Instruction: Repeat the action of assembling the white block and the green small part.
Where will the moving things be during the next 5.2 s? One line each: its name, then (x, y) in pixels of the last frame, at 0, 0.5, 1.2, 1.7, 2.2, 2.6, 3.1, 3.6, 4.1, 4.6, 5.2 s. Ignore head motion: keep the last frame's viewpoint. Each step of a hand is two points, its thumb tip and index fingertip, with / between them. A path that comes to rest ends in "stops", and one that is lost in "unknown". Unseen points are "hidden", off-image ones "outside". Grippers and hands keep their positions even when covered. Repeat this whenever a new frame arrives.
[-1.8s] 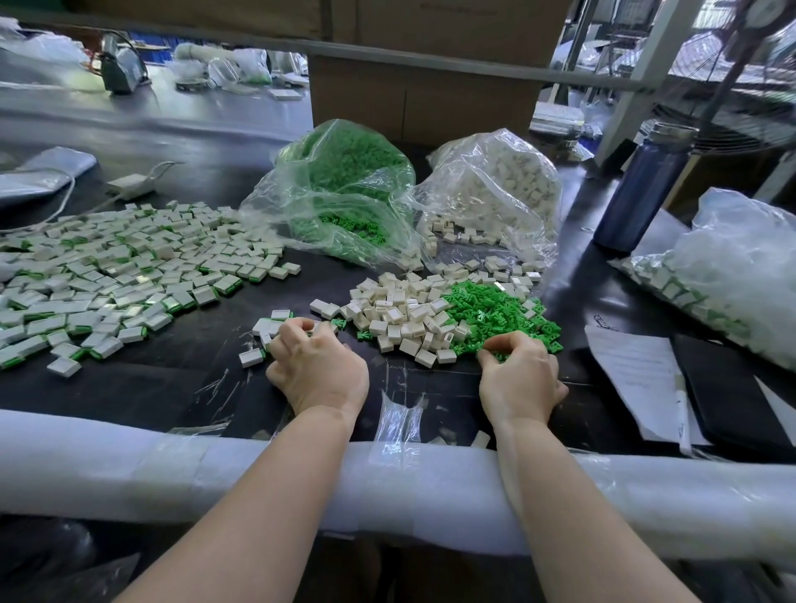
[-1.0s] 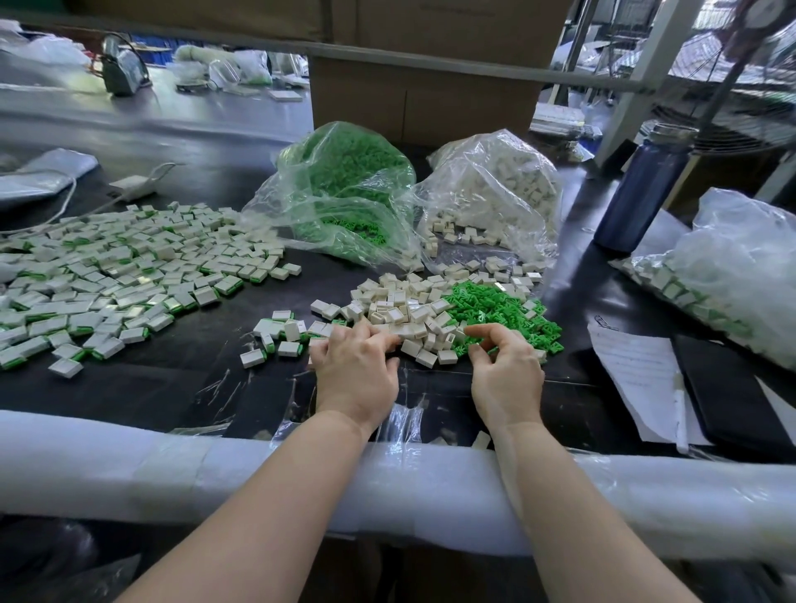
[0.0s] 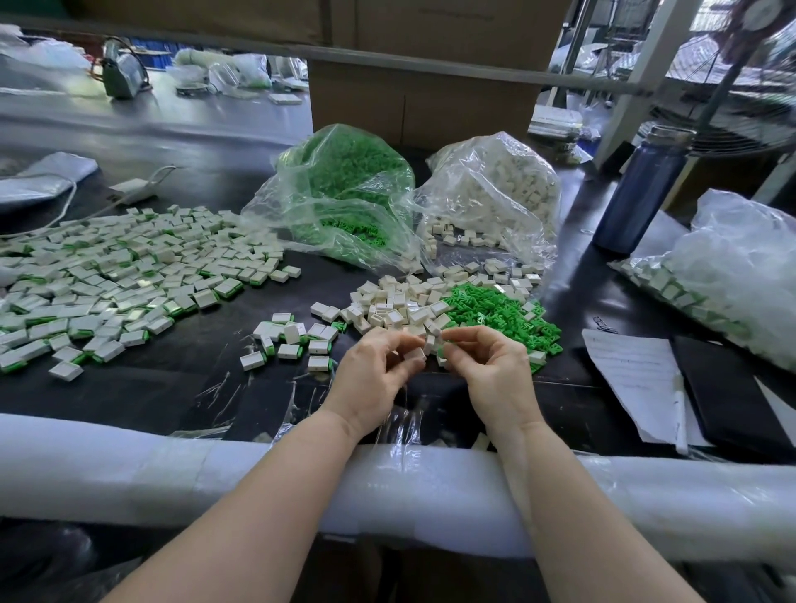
white plastic block: (414, 356) (412, 350) (417, 357) (417, 365) (420, 372) (421, 375) (416, 357) (418, 364) (419, 367) (420, 371) (423, 361)
small green plastic part: (440, 349) (433, 348) (428, 356) (426, 365) (427, 372) (428, 374) (429, 357) (425, 364) (424, 367) (426, 371) (422, 365)
left hand: (423, 357)/(428, 341) (416, 352)/(420, 341) (417, 353)/(420, 351) (417, 359)/(429, 359) (418, 365)/(432, 365) (420, 368)/(437, 370) (424, 363)/(428, 350) (423, 363)/(430, 363) (423, 367)/(434, 370) (423, 370)/(430, 378) (427, 362)/(429, 361)
right hand: (441, 348)/(439, 337) (435, 348)/(437, 341) (428, 355)/(430, 354) (426, 367)/(432, 357) (423, 371)/(432, 363) (421, 372)/(430, 365) (430, 350)/(430, 354) (425, 356)/(426, 365) (424, 360)/(425, 368) (423, 364)/(426, 371) (426, 355)/(429, 364)

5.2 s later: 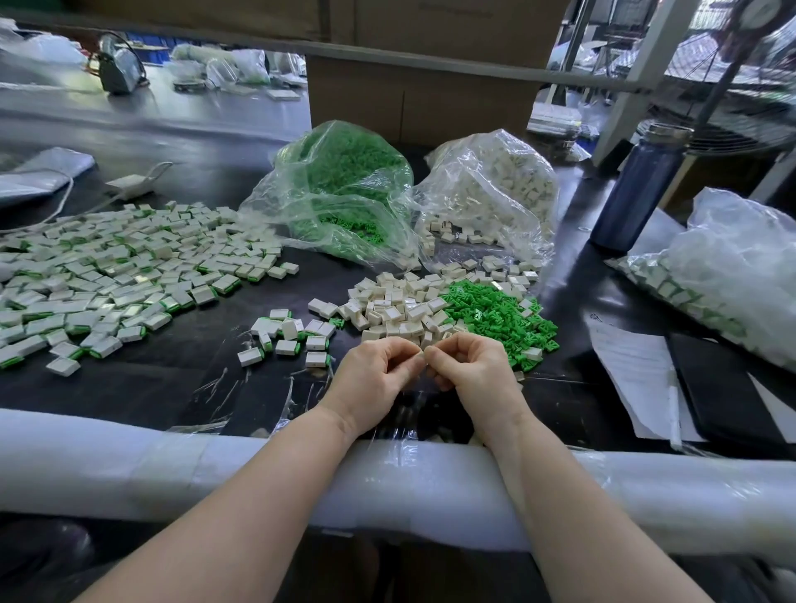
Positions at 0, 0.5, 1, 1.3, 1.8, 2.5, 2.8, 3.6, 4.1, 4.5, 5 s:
white plastic block: (420, 357) (413, 357) hidden hidden hidden hidden hidden (408, 345) hidden hidden hidden
small green plastic part: (420, 361) (417, 355) hidden hidden hidden hidden hidden (411, 343) hidden hidden hidden
left hand: (425, 358)/(427, 358) (420, 359)/(420, 360) (432, 360)/(433, 349) (430, 363)/(432, 353) (430, 364)/(434, 354) (426, 370)/(434, 360) (425, 368)/(434, 360) (412, 346)/(414, 341) (332, 340)/(337, 320) (362, 337)/(362, 315) (362, 337)/(361, 335)
right hand: (423, 352)/(426, 361) (418, 351)/(419, 354) (415, 342)/(405, 358) (413, 345)/(407, 356) (410, 345)/(398, 359) (416, 349)/(404, 364) (416, 347)/(403, 362) (432, 337)/(433, 343) (440, 340)/(443, 346) stops

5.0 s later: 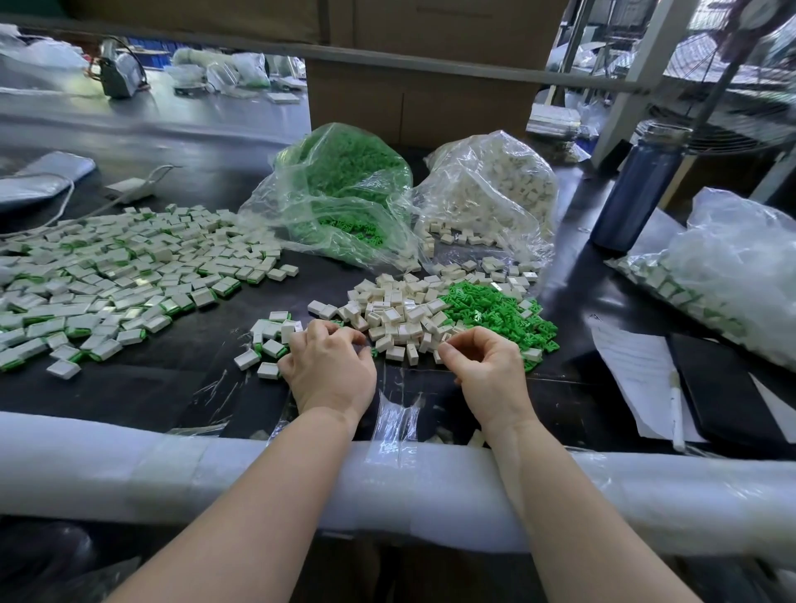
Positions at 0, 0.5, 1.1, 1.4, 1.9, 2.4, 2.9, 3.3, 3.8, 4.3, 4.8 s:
white plastic block: (394, 353) (395, 351) (395, 349) (407, 345) (411, 353) (416, 353) (417, 357) (420, 361) (418, 370) (419, 371) (418, 356)
small green plastic part: (371, 352) (415, 346) (429, 349) (435, 347) (430, 349) (425, 349) (424, 353) (426, 361) (426, 369) (427, 368) (425, 354)
left hand: (362, 339)/(361, 337) (409, 348)/(406, 334) (391, 340)/(391, 323) (409, 346)/(412, 328) (416, 351)/(424, 341) (418, 354)/(421, 350) (419, 354)/(423, 347) (417, 359)/(429, 352) (420, 366)/(430, 357) (419, 366)/(429, 362) (415, 351)/(427, 347)
right hand: (436, 343)/(441, 352) (418, 349)/(415, 337) (432, 352)/(425, 343) (434, 347)/(427, 339) (432, 349)/(424, 341) (426, 352)/(424, 345) (427, 353)/(418, 350) (428, 360)/(428, 350) (427, 369)/(430, 363) (426, 372)/(430, 364) (425, 352)/(429, 346)

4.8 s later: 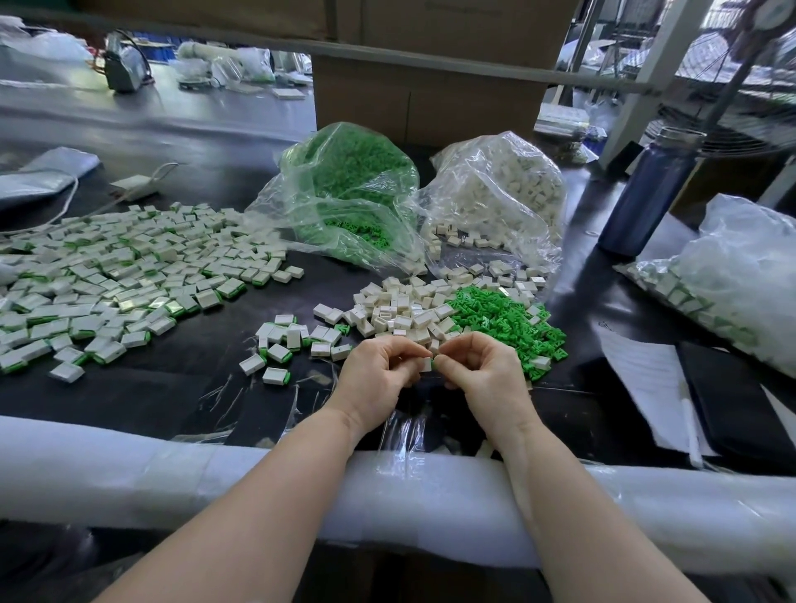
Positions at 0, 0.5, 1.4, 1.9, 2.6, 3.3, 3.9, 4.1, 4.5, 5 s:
left hand: (422, 359)/(434, 355) (421, 362)/(433, 359) (421, 365)/(432, 361) (424, 363)/(436, 360) (427, 356)/(431, 349) (426, 363)/(434, 360) (439, 369)/(444, 363) (435, 375)/(444, 366) (439, 379)/(446, 372) (433, 375)/(445, 370)
right hand: (432, 359)/(436, 354) (430, 359)/(434, 373) (430, 362)/(434, 375) (427, 363)/(432, 374) (433, 354)/(434, 360) (425, 363)/(430, 365) (423, 352)/(411, 364) stops

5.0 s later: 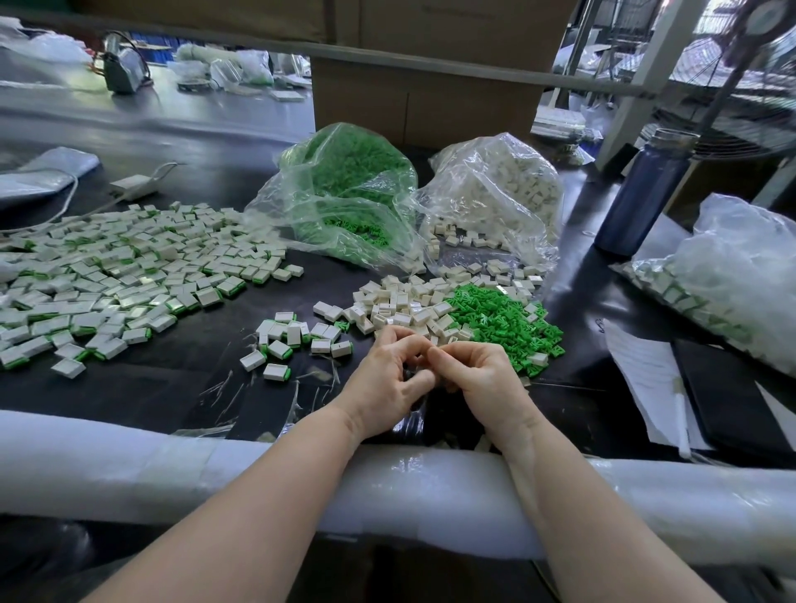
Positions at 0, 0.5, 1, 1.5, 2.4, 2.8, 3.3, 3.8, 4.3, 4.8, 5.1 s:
white plastic block: hidden (424, 358) (406, 339) hidden hidden (332, 341) stops
small green plastic part: hidden (426, 356) (408, 336) hidden hidden (341, 345) stops
white plastic block: hidden hidden hidden (401, 355) (406, 356) (407, 351) (422, 356) (424, 364) (424, 375) (420, 355) (423, 359)
small green plastic part: hidden hidden hidden hidden (461, 345) (441, 345) (432, 354) stops
left hand: (432, 371)/(444, 365) (430, 359)/(427, 354) (405, 341)/(408, 322) (358, 342)/(348, 324) (408, 348)/(401, 341) (415, 356)/(418, 344) (427, 360)/(426, 351) (426, 363)/(433, 356) (428, 374)/(438, 368) (424, 354)/(429, 355) (423, 354)/(428, 361)
right hand: (423, 350)/(415, 362) (428, 354)/(431, 356) (451, 338)/(455, 342) (480, 342)/(476, 342) (469, 341)/(468, 337) (446, 345)/(435, 340) (436, 353)/(433, 348) (430, 361)/(429, 359) (425, 373)/(432, 362) (431, 354)/(430, 355) (429, 355)/(432, 363)

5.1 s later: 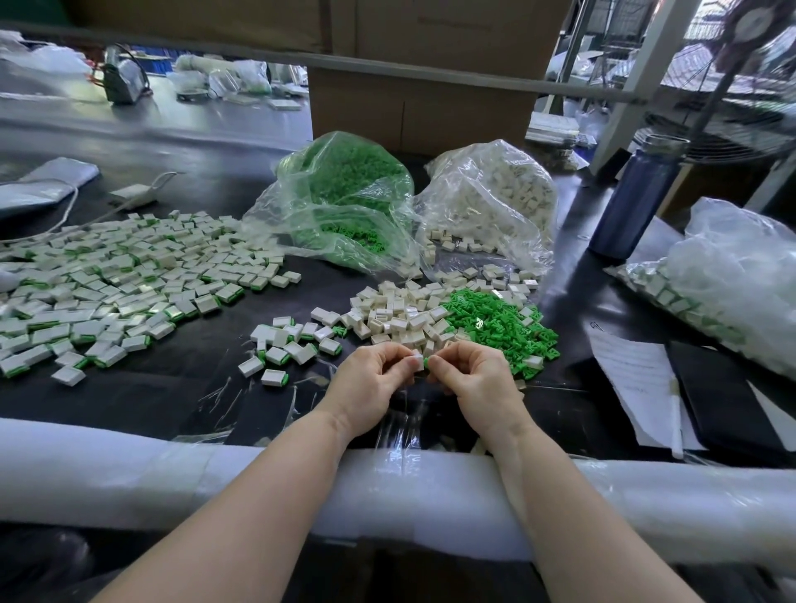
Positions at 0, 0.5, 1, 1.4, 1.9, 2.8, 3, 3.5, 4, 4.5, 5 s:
white plastic block: (419, 363) (423, 361) (415, 366) (417, 367) (417, 366) (418, 365) (419, 367) (372, 343) hidden hidden hidden
small green plastic part: (425, 363) (422, 364) (419, 365) (418, 363) (419, 362) (420, 361) (421, 363) (370, 339) hidden hidden hidden
white plastic block: hidden hidden hidden hidden hidden hidden hidden (381, 355) (381, 355) (390, 361) (400, 365)
left hand: (419, 359)/(424, 365) (427, 362)/(431, 363) (417, 368)/(423, 365) (419, 366)/(427, 359) (427, 376)/(437, 366) (422, 365)/(425, 358) (425, 368)/(427, 361) (369, 336)/(381, 320) (361, 350)/(349, 342) (392, 348)/(382, 341) (401, 358)/(399, 351)
right hand: (425, 359)/(428, 367) (427, 355)/(428, 361) (415, 366)/(423, 368) (418, 351)/(409, 358) (413, 361)/(404, 369) (423, 361)/(421, 355) (423, 364)/(425, 364) (468, 335)/(471, 344) (478, 353)/(471, 347) (458, 355)/(456, 354) (445, 357)/(452, 355)

